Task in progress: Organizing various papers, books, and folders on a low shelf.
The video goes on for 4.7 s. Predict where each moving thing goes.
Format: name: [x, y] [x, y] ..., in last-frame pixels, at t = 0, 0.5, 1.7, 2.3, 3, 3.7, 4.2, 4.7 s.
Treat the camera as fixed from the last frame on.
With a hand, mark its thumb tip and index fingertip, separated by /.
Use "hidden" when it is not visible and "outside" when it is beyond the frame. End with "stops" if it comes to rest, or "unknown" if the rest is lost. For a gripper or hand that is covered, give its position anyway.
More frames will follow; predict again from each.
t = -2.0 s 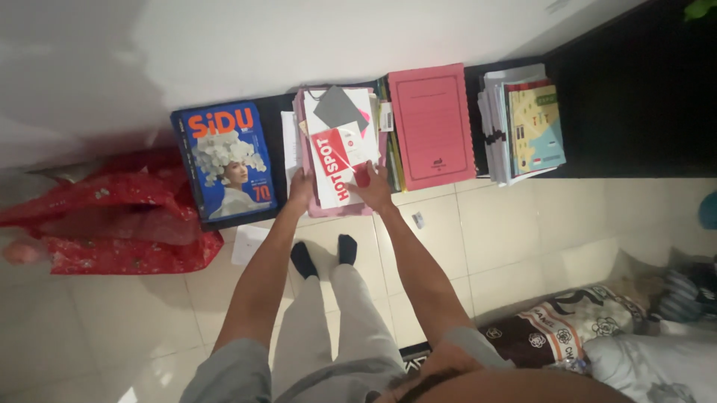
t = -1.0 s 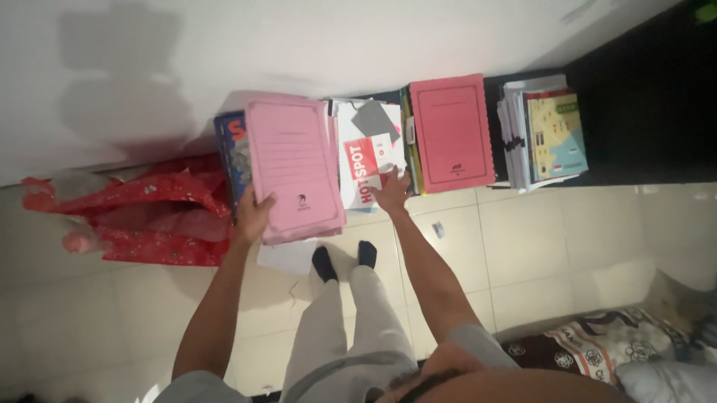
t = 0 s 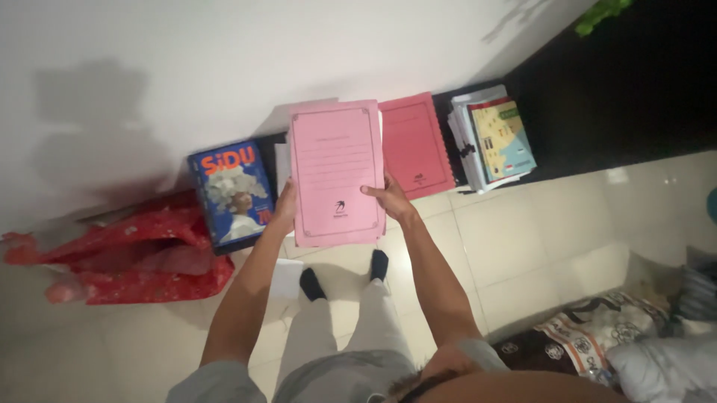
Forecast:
light pink folders: [337, 172] [409, 157] [410, 175] [404, 173] [377, 179] [372, 173] [374, 171] [393, 168]
stack of white printed documents: hidden hidden hidden [419, 169] [395, 174] [395, 175] [409, 174] [404, 174]
left hand: [290, 181]/[305, 179] [374, 179]/[363, 165] [385, 198]/[361, 179] [392, 183]/[376, 179] [324, 192]/[318, 183] [316, 189]/[307, 174] [316, 190]/[299, 169] [334, 182]/[316, 156]
right hand: [361, 189]/[363, 166] [424, 181]/[426, 157] [432, 196]/[433, 189] [399, 205]/[400, 194] [406, 199]/[423, 185] [425, 192]/[430, 187] [441, 197]/[448, 189] [433, 195]/[433, 185]

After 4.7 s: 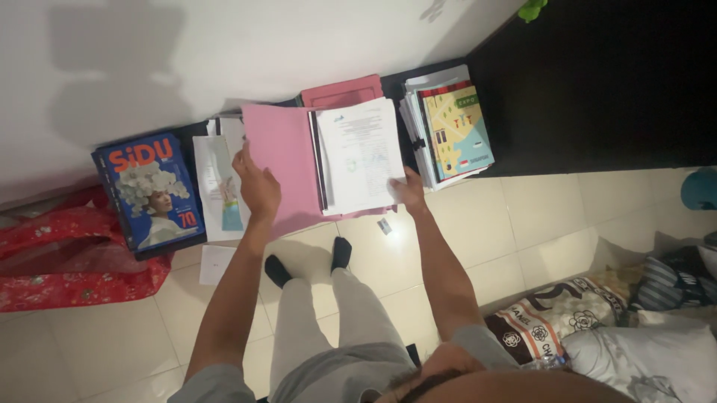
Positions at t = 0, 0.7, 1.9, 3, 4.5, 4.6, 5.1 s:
light pink folders: [307, 167] [314, 167] [314, 167] [314, 167] [351, 165] [361, 167] [361, 167]
stack of white printed documents: [360, 157] [353, 160] [353, 152] [390, 200] [421, 171] [415, 171] [371, 139]
left hand: [269, 171]/[244, 141] [328, 179]/[322, 170] [330, 165]/[316, 146] [303, 172]/[277, 159] [359, 162]/[355, 170] [352, 154]/[356, 158] [346, 146]/[334, 132]
right hand: [390, 180]/[391, 169] [376, 176]/[388, 167] [375, 163]/[383, 148] [415, 210]/[414, 189] [436, 196]/[441, 177] [432, 194]/[437, 174] [389, 163]/[394, 144]

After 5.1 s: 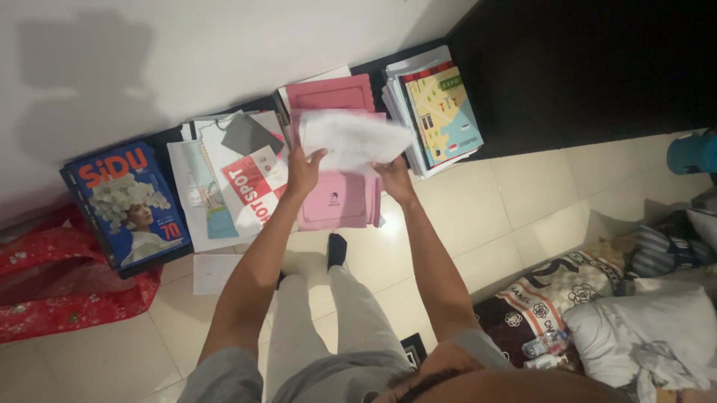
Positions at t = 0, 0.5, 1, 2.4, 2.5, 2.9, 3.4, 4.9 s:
light pink folders: [336, 182] [336, 182] [336, 182] [347, 178] [348, 173] [333, 162] [307, 183] [307, 183]
stack of white printed documents: [352, 140] [355, 139] [350, 129] [264, 193] [259, 196] [236, 203] [190, 204] [191, 203]
left hand: [326, 150]/[313, 136] [322, 144]/[315, 131] [321, 143]/[300, 120] [244, 205]/[227, 188] [238, 209]/[219, 191] [212, 221]/[192, 201] [167, 223]/[140, 200] [112, 223]/[143, 193]
right hand: [372, 164]/[376, 144] [366, 151]/[371, 136] [369, 153]/[376, 137] [384, 193]/[386, 190] [387, 187]/[391, 183] [357, 165]/[363, 157] [221, 204]/[229, 172] [230, 208]/[225, 183]

